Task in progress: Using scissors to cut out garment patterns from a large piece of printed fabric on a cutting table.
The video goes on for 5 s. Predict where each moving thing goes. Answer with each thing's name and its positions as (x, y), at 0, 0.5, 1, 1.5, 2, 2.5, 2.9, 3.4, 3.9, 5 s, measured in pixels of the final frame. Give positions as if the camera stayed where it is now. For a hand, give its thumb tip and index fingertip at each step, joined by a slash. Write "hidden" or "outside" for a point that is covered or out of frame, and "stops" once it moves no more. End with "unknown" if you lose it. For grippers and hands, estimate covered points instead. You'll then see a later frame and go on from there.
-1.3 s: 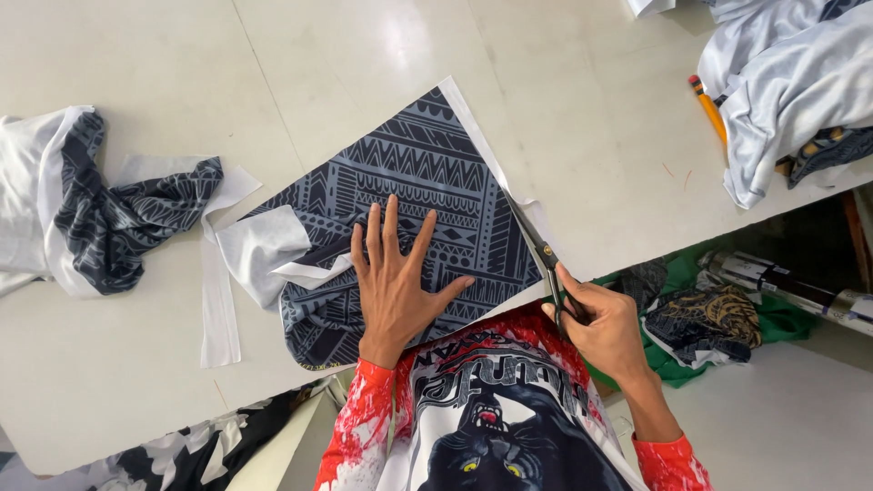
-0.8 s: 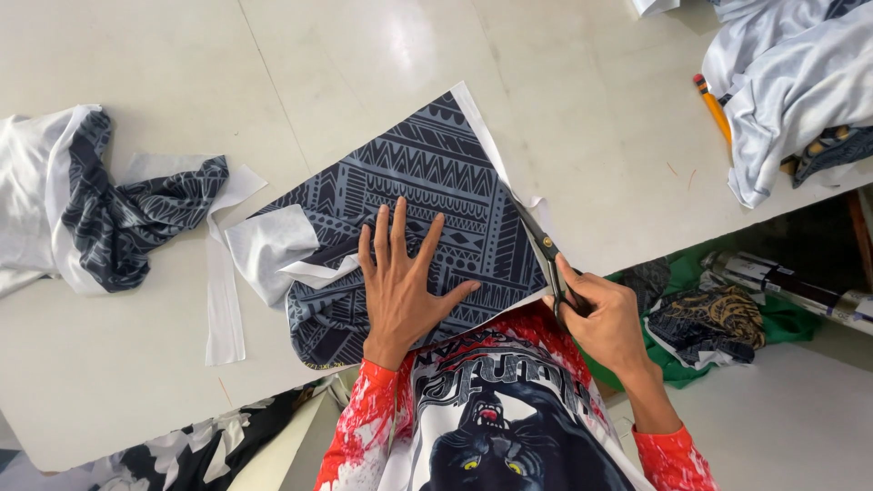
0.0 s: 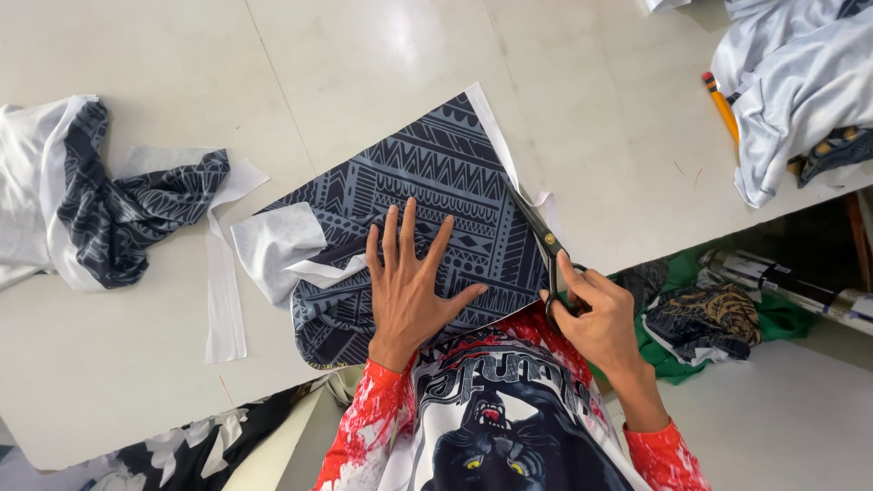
black tailor's scissors: (550, 243) (546, 237) (543, 228) (540, 219) (532, 206) (525, 196) (524, 186) (518, 173) (519, 162) (511, 218)
dark geometric-print fabric panel: (431, 222) (431, 222) (431, 222) (431, 222) (431, 222) (431, 222) (431, 222) (431, 222) (431, 222) outside
left hand: (489, 289)/(452, 218) (489, 290)/(453, 218) (489, 291)/(454, 219) (488, 291)/(454, 219) (488, 292)/(455, 219) (487, 292)/(455, 218) (487, 292)/(455, 219) (487, 293)/(455, 219) (487, 290)/(454, 217) outside
right hand: (549, 296)/(559, 254) (544, 289)/(556, 247) (541, 280)/(553, 240) (537, 273)/(548, 232) (528, 263)/(539, 221) (518, 251)/(531, 210) (516, 243)/(531, 199) (513, 229)/(525, 186) (524, 218)/(528, 177) (501, 273)/(532, 228)

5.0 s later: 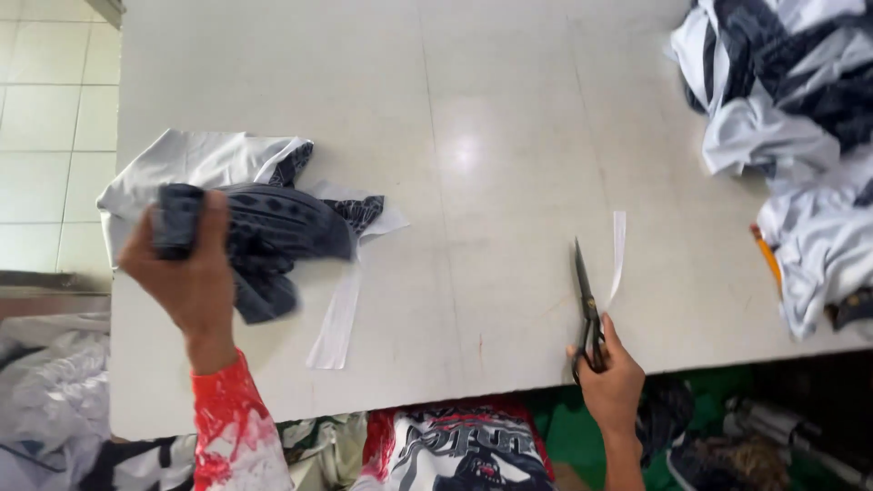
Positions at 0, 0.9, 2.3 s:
black tailor's scissors: (589, 306) (562, 371) (655, 282)
dark geometric-print fabric panel: (252, 229) (388, 75) (494, 157)
crumpled white and dark printed fabric: (225, 166) (464, 71) (431, 133)
left hand: (227, 197)/(206, 216) (352, 22)/(356, 40) (477, 171)/(515, 138)
right hand: (575, 352)/(607, 318) (533, 415)/(575, 383) (631, 315)/(662, 302)

